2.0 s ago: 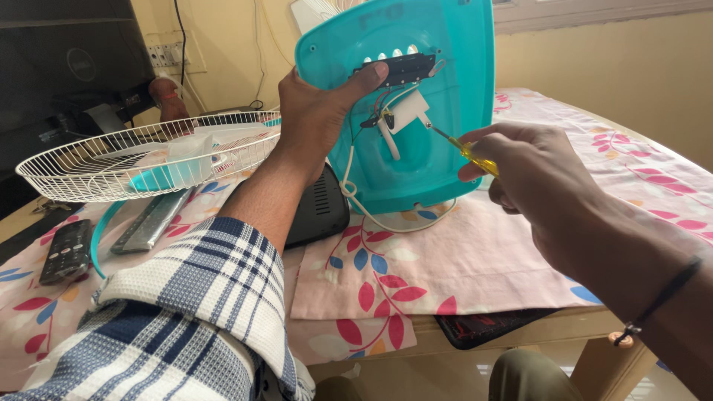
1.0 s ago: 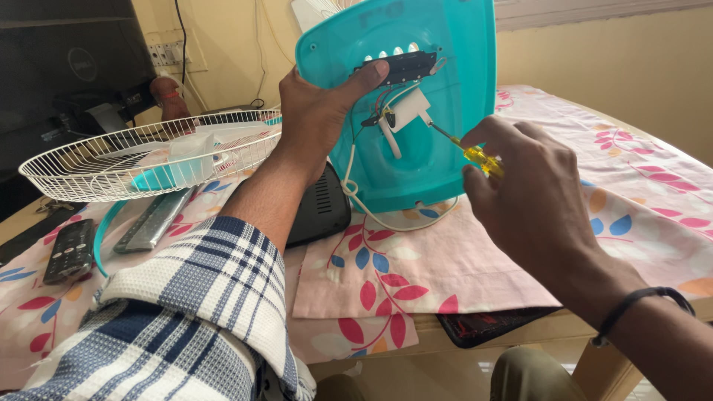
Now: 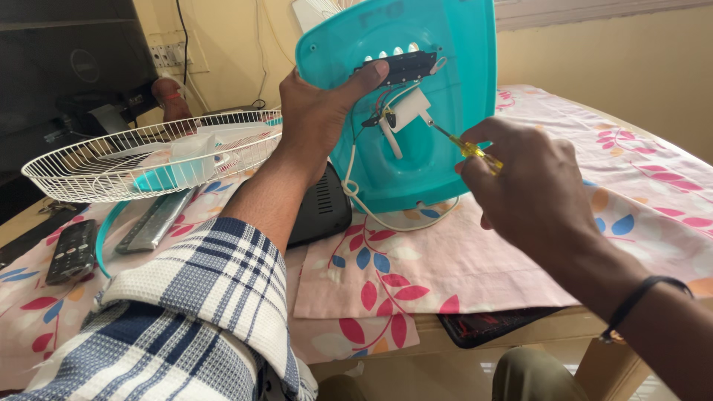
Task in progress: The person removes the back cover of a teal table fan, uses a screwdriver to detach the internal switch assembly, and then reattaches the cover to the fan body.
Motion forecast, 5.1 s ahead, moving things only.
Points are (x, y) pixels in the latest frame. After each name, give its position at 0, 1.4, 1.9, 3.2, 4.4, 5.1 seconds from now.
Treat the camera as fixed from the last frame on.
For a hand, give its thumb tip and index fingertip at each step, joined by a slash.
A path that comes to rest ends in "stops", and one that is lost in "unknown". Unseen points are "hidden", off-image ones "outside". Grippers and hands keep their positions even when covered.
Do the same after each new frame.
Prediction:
right hand: (472, 160)/(466, 141) (476, 170)/(463, 146) (483, 163)/(473, 151) (465, 152)/(462, 127) (467, 162)/(450, 142) (470, 165)/(465, 140)

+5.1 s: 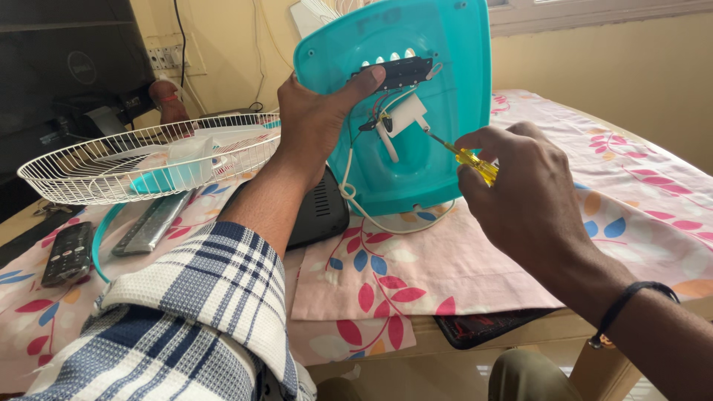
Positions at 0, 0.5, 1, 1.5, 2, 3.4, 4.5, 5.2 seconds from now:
yellow-handled screwdriver: (467, 157) (530, 150) (540, 173) (543, 182) (547, 194) stops
right hand: (466, 169)/(461, 145) (523, 160)/(531, 143) (538, 183)/(554, 172) (483, 167)/(488, 163) (429, 121)/(425, 154) (425, 141)/(434, 135) (532, 181)/(538, 177) (539, 168)/(536, 157)

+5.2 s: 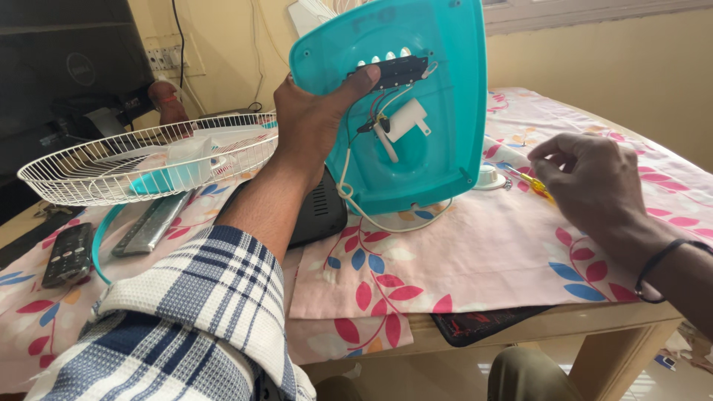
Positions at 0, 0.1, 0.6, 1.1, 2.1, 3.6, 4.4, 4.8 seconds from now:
left hand: (373, 74)/(363, 60) (372, 74)/(364, 62) (363, 66)/(359, 58) (330, 67)/(344, 68) (330, 73)/(308, 75) (350, 83)/(359, 83) (357, 75)/(369, 76) (376, 64)/(380, 72)
right hand: (536, 165)/(533, 154) (525, 162)/(521, 151) (423, 87)/(432, 82) (424, 80)/(425, 80) (437, 81)/(436, 79) (434, 72)/(433, 71) (436, 72)/(434, 76) (437, 75)/(436, 81)

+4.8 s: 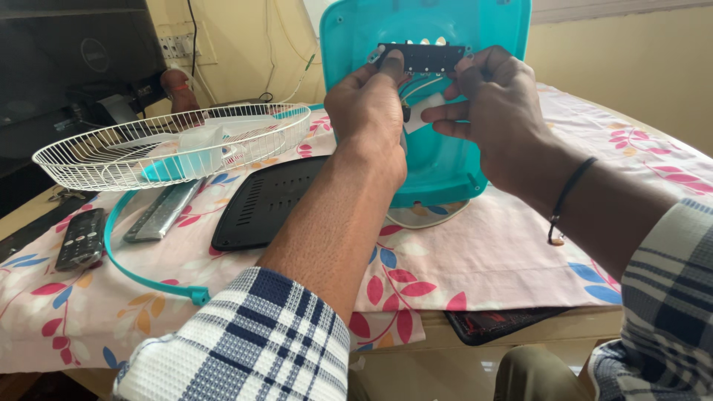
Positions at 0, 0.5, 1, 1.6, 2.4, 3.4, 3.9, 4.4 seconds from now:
white cylindrical capacitor: (422, 113) (422, 113) (422, 113) (434, 109) (447, 97) (461, 113) (448, 91) (445, 89)
left hand: (397, 52)/(400, 60) (399, 55)/(396, 61) (389, 75)/(395, 70) (424, 127)/(394, 124) (411, 107)/(416, 100) (408, 130)/(425, 132) (385, 69)/(374, 77) (385, 53)/(387, 43)
right hand: (459, 64)/(457, 71) (462, 63)/(458, 73) (465, 60)/(463, 69) (458, 93)/(458, 90) (473, 79)/(455, 103) (484, 85)/(467, 98) (477, 72)/(471, 59) (467, 52)/(466, 59)

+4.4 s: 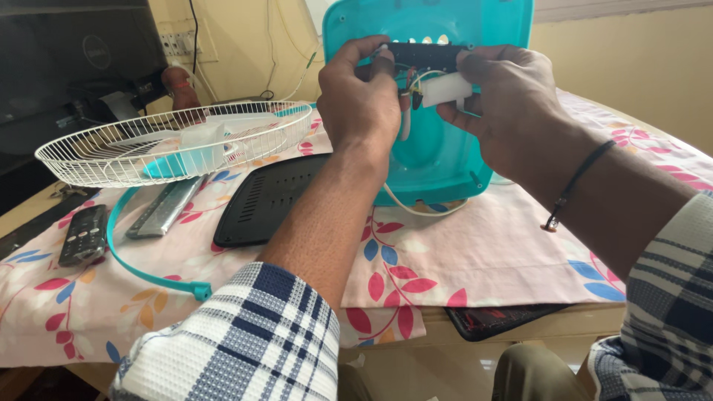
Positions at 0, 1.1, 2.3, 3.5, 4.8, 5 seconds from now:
black push-button switch assembly: (424, 57) (426, 60) (426, 61) (447, 65) (402, 213) (372, 242)
white cylindrical capacitor: (444, 89) (448, 97) (454, 98) (467, 105) (416, 204) (410, 216)
left hand: (386, 53)/(388, 43) (377, 67)/(372, 73) (381, 81)/(380, 75) (410, 59)/(390, 57) (369, 169)/(374, 167) (335, 158)/(337, 158)
right hand: (467, 53)/(465, 59) (465, 54)/(461, 62) (468, 55)/(469, 63) (487, 67)/(489, 68) (495, 133)/(535, 106) (469, 130)/(495, 98)

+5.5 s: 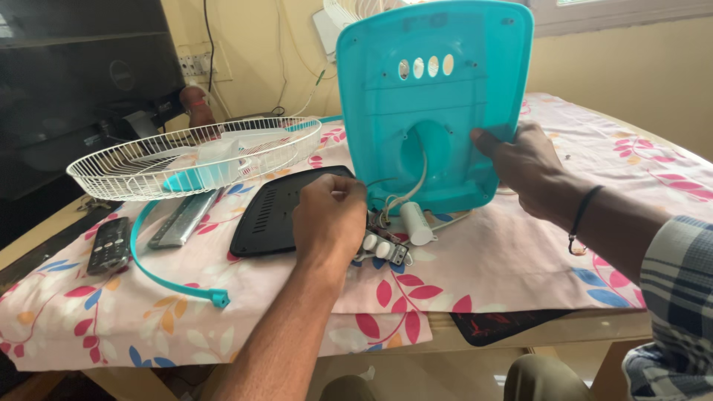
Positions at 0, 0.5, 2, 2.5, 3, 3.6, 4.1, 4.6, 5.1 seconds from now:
teal table fan: (432, 108) (418, 80) (366, 113) (337, 117) (333, 126) (326, 140) (330, 146) (344, 151) (349, 149)
left hand: (358, 185)/(357, 192) (322, 125)/(322, 140) (450, 163)/(361, 123) (367, 145)/(296, 81) (321, 143)/(276, 67) (302, 164)/(247, 92) (306, 157)/(259, 85) (302, 154)/(275, 105) (288, 127)/(276, 119)
right hand: (475, 132)/(473, 142) (464, 105)/(456, 114) (478, 141)/(482, 108) (445, 127)/(451, 93) (428, 113)/(439, 80) (461, 151)/(463, 119) (496, 177)/(500, 147) (549, 132)/(549, 98) (547, 87)/(555, 66)

